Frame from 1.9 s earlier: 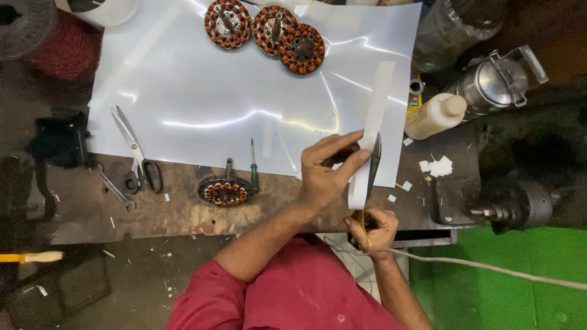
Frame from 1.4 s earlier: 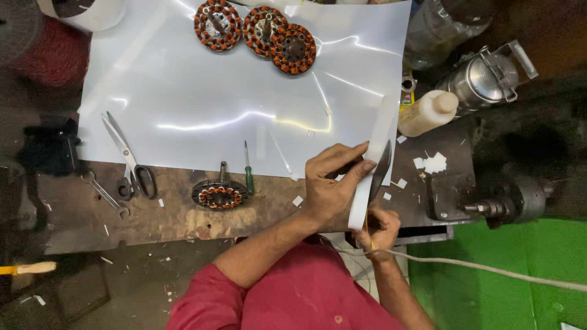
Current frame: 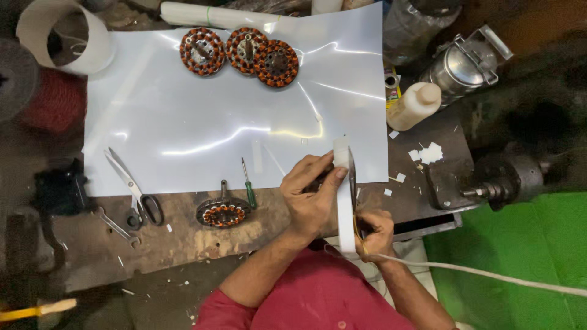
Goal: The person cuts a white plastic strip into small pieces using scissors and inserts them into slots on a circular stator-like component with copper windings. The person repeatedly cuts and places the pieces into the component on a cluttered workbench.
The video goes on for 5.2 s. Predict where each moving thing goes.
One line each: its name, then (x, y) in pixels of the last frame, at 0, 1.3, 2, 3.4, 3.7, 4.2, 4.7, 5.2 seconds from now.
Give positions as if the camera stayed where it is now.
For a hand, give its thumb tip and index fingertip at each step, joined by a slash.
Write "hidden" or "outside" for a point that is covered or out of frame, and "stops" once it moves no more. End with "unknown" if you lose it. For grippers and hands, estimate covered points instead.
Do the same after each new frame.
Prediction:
long white plastic strip: (344, 195) (334, 203) (365, 202) (361, 201) (365, 203) (360, 210) stops
gold-handled scissors: (354, 206) (341, 195) (360, 221) (344, 260) (348, 264) (357, 287) (356, 287) (349, 280)
left hand: (343, 171)/(335, 152) (334, 171)/(325, 152) (303, 239)/(305, 236) (294, 254)/(291, 248) (302, 249)/(296, 242) (307, 251)/(302, 245) stops
right hand: (342, 230)/(352, 220) (338, 224)/(344, 223) (363, 246)/(369, 255) (356, 283)/(365, 289) (356, 289)/(366, 296) (369, 310)/(372, 314) (369, 310)/(369, 312) (361, 305)/(363, 309)

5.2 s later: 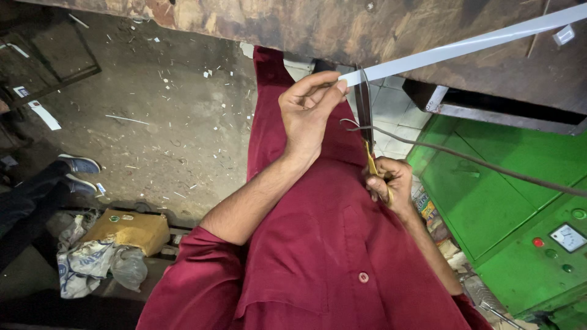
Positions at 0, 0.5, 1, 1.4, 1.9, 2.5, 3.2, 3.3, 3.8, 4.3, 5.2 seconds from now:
long white plastic strip: (463, 47) (459, 44) (455, 45) (450, 47) (455, 42) (471, 38) (468, 34) (464, 35) (448, 41) (444, 42) (482, 19)
gold-handled scissors: (369, 142) (367, 141) (367, 141) (367, 141) (368, 137) (385, 124) (384, 129) (383, 129) (384, 148) (375, 138) (488, 8)
small white plastic piece: hidden hidden hidden hidden hidden (350, 85) (359, 76) (359, 75) (358, 74) (359, 75) (361, 56)
left hand: (340, 87)/(337, 73) (341, 86)/(338, 74) (341, 87)/(338, 72) (340, 87)/(336, 74) (342, 77)/(338, 64) (341, 87)/(339, 78) (352, 83)/(348, 74) (351, 83)/(347, 73) (349, 80)/(347, 70) (349, 82)/(347, 72) (341, 59)/(346, 40)
right hand: (370, 178)/(367, 178) (367, 177)/(365, 175) (367, 177)/(366, 175) (366, 177)/(365, 174) (361, 173)/(366, 175) (378, 163)/(382, 170) (377, 163)/(384, 174) (377, 163)/(385, 175) (389, 185)/(387, 183) (373, 176)/(377, 174) (390, 70)/(400, 46)

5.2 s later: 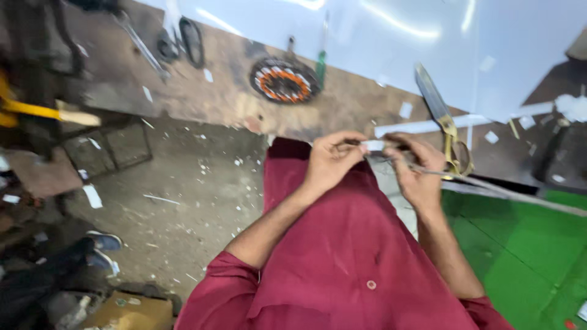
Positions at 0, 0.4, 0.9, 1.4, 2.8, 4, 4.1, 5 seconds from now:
long white plastic strip: (463, 121) (463, 121) (463, 121) (463, 121) (463, 121) (452, 131) stops
gold-handled scissors: (445, 122) (445, 122) (445, 122) (445, 122) (446, 124) (404, 193) (404, 194) (404, 212)
circular stator with copper windings: (284, 82) (288, 84) (298, 92) (301, 90) (285, 84) (285, 84) (285, 84) hidden
small white plastic piece: (374, 146) (312, 99) (301, 80) (298, 69) hidden hidden hidden hidden
left hand: (362, 148)/(364, 138) (265, 81)/(260, 45) (292, 86)/(298, 58) (298, 74)/(294, 55) (264, 45)/(264, 30) (364, 159)/(363, 150) (367, 160)/(364, 151) (371, 164)/(368, 157)
right hand: (392, 153)/(396, 140) (314, 100)/(320, 92) (301, 88)/(308, 87) (319, 84)/(324, 80) (450, 171)/(463, 150) (406, 220)/(411, 229) (406, 220)/(410, 229) (415, 241)/(413, 241)

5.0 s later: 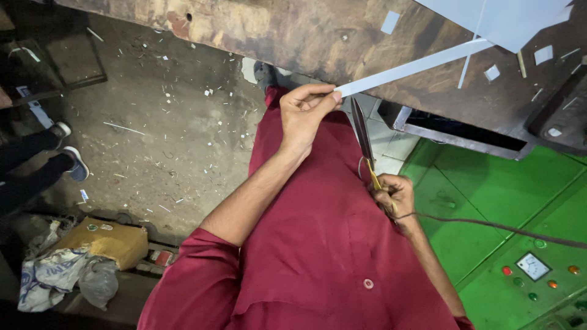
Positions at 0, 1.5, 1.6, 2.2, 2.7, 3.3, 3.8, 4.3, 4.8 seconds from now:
long white plastic strip: (440, 57) (423, 60) (423, 60) (424, 61) (421, 63) (425, 61) (423, 61) (426, 60) (426, 65)
gold-handled scissors: (369, 159) (370, 147) (369, 146) (369, 146) (369, 147) (363, 150) (362, 150) (373, 146) (369, 144)
left hand: (333, 96)/(332, 87) (315, 106)/(319, 101) (317, 108)/(316, 103) (333, 97)/(330, 88) (332, 97)/(328, 88) (330, 97)/(328, 87) (331, 95)/(329, 85) (329, 110)/(337, 105) (332, 96)/(330, 86)
right hand: (373, 191)/(373, 192) (373, 177)/(371, 185) (371, 175)/(375, 188) (367, 174)/(375, 188) (370, 177)/(373, 188) (365, 183)/(366, 185) (357, 183)/(365, 187) (370, 175)/(374, 185) (365, 173)/(376, 187)

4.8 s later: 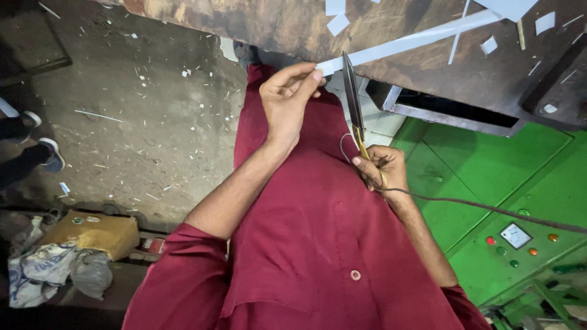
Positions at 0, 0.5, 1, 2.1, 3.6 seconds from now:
gold-handled scissors: (358, 128) (357, 130) (355, 137) (368, 125) (391, 120)
left hand: (316, 76)/(313, 65) (319, 74)/(315, 65) (319, 76)/(316, 65) (328, 50)/(333, 40) (303, 62)/(307, 58)
right hand: (355, 158)/(366, 172) (355, 159)/(364, 171) (359, 166)/(359, 169) (370, 159)/(367, 166) (380, 152)/(378, 162)

